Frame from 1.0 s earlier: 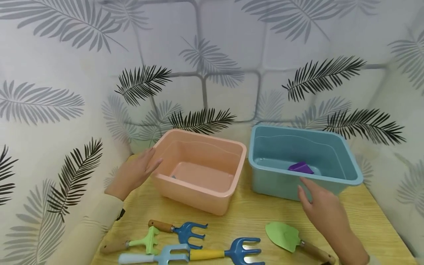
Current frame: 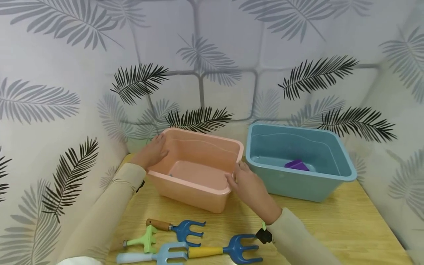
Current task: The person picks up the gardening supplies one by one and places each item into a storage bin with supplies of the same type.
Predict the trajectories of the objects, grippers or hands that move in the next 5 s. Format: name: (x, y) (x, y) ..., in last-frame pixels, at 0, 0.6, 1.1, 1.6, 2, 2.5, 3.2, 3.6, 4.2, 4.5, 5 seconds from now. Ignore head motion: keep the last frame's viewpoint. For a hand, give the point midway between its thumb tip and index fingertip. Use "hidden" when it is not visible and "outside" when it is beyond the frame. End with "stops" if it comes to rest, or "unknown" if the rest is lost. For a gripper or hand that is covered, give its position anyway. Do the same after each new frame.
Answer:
pink plastic storage bin: (193, 170) (193, 169) (193, 168) (191, 169) (188, 169) (185, 172) (184, 174) stops
left hand: (172, 142) (170, 139) (168, 140) (163, 142) (158, 145) (155, 149) (153, 153) (154, 156) (153, 157) (153, 157) (180, 151)
right hand: (230, 167) (229, 160) (229, 159) (227, 159) (226, 158) (224, 157) (225, 158) (226, 160) (226, 162) (226, 161) (254, 148)

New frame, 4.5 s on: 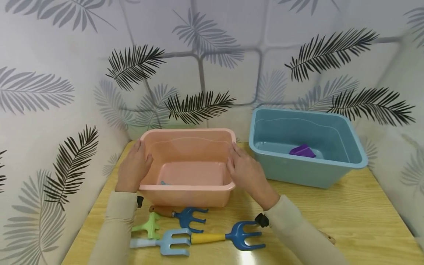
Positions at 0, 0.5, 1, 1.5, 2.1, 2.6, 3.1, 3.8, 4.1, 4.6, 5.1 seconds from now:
blue plastic storage bin: (304, 147) (304, 147) (304, 147) (304, 147) (302, 146) (299, 147) (297, 150) (294, 154) (293, 155) (294, 158) (296, 161)
left hand: (153, 146) (180, 140) (253, 159) (286, 164) (283, 161) (284, 165) (282, 170) (281, 176) (283, 180) (283, 182) (283, 187)
right hand: (228, 150) (257, 136) (316, 125) (335, 133) (332, 134) (327, 133) (324, 135) (320, 138) (320, 139) (321, 142) (323, 145)

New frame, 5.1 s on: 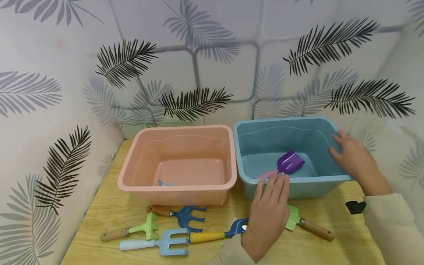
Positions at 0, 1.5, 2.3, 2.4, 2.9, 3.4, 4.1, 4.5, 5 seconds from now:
left hand: (282, 186) (282, 185) (181, 159) (169, 155) (149, 137) (150, 143) stops
right hand: (321, 141) (323, 139) (360, 161) (359, 166) (330, 196) (300, 209) (293, 211) stops

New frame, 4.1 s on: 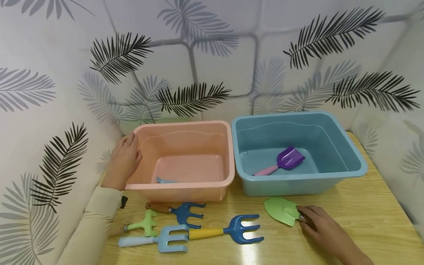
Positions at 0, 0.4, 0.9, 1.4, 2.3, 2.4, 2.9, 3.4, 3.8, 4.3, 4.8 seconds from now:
green trowel with wooden handle: (297, 215) (297, 215) (299, 217) (306, 213) (325, 195) (327, 185) (318, 151) (301, 139) (286, 148) (276, 157) (274, 162)
right hand: (292, 208) (290, 208) (293, 209) (300, 208) (320, 188) (322, 180) (313, 147) (294, 138) (281, 144) (274, 153) (274, 158)

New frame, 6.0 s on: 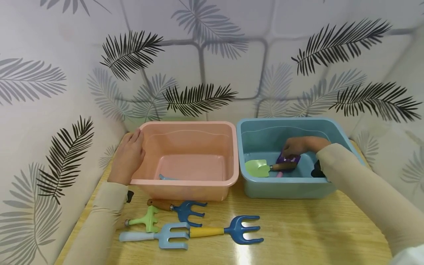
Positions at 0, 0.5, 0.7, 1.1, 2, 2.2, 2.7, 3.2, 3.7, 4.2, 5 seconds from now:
left hand: (149, 139) (149, 138) (150, 138) (150, 139) (150, 139) (150, 139) (148, 137) (120, 136) (132, 188) (163, 226) (167, 232)
right hand: (279, 154) (296, 129) (312, 120) (331, 126) (328, 137) stops

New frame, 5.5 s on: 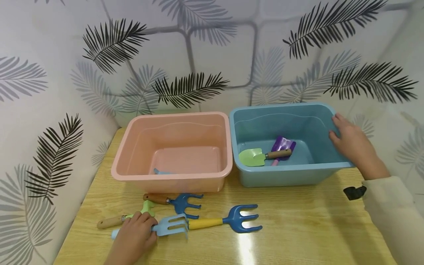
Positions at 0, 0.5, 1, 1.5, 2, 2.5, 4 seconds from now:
light blue garden fork: (153, 229) (152, 222) (151, 204) (150, 173) (155, 151) (169, 139) (181, 152)
left hand: (162, 222) (163, 216) (160, 200) (158, 171) (164, 152) (179, 142) (192, 151)

